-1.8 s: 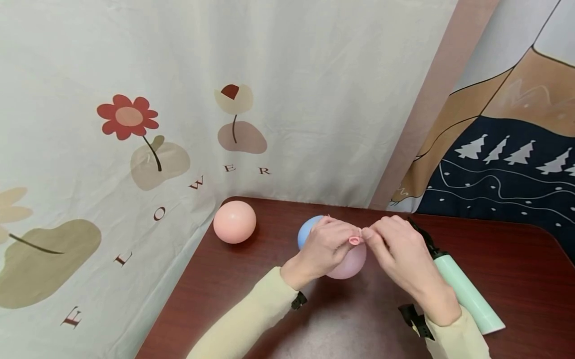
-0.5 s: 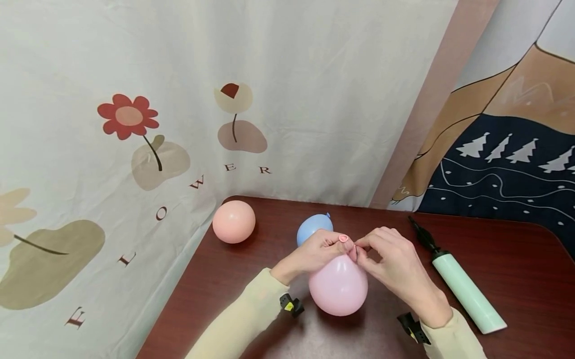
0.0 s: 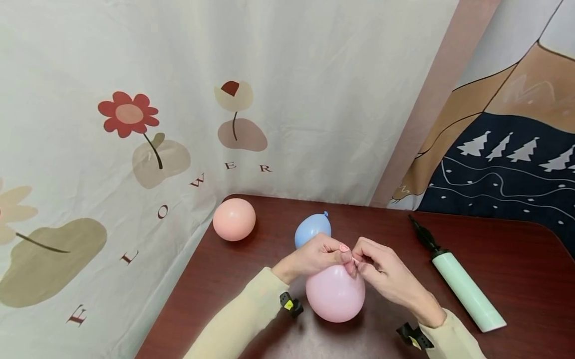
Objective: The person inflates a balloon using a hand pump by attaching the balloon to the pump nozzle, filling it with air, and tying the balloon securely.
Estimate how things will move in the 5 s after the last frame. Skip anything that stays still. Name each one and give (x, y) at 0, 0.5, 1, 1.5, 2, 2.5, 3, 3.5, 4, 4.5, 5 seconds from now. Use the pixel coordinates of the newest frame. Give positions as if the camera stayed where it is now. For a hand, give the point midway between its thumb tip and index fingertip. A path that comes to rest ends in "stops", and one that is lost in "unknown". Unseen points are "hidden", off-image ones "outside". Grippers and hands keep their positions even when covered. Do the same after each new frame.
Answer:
pink balloon: (335, 292) (338, 293) (341, 289) (343, 288) (343, 291) (337, 288) (332, 289) (341, 294) (342, 290) (342, 280) (339, 278)
left hand: (344, 267) (346, 270) (348, 267) (347, 259) (344, 250) (348, 259) (346, 265) (341, 249) (344, 246) (342, 238) (342, 240)
right hand: (351, 268) (352, 276) (356, 258) (359, 250) (359, 250) (358, 251) (357, 250) (351, 248) (351, 251) (341, 254) (343, 255)

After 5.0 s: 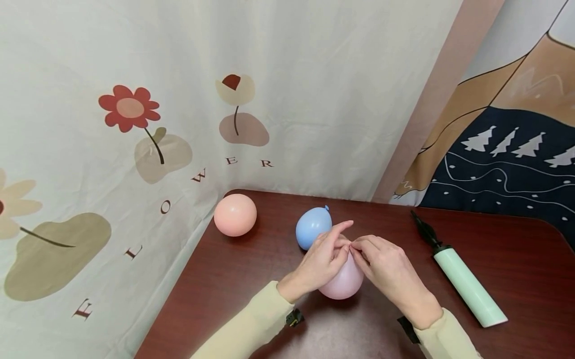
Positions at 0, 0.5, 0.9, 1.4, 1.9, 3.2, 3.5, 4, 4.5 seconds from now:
pink balloon: (341, 274) (340, 274) (340, 285) (336, 289) (338, 289) (343, 269) (342, 273) (340, 272) (346, 264)
left hand: (344, 236) (345, 242) (340, 237) (343, 242) (346, 239) (348, 236) (349, 240) (350, 253) (344, 251)
right hand: (345, 251) (352, 254) (343, 249) (343, 255) (348, 258) (348, 246) (351, 248) (367, 242) (360, 235)

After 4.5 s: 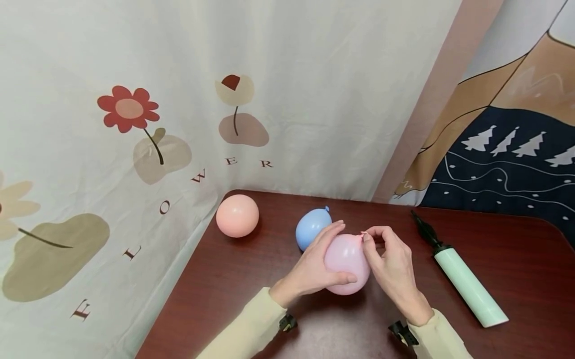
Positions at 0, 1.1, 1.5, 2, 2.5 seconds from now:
pink balloon: (346, 264) (274, 222) (278, 224) (281, 220) (285, 210)
left hand: (344, 251) (262, 218) (268, 218) (266, 209) (260, 219)
right hand: (361, 236) (379, 239) (384, 244) (391, 242) (431, 238)

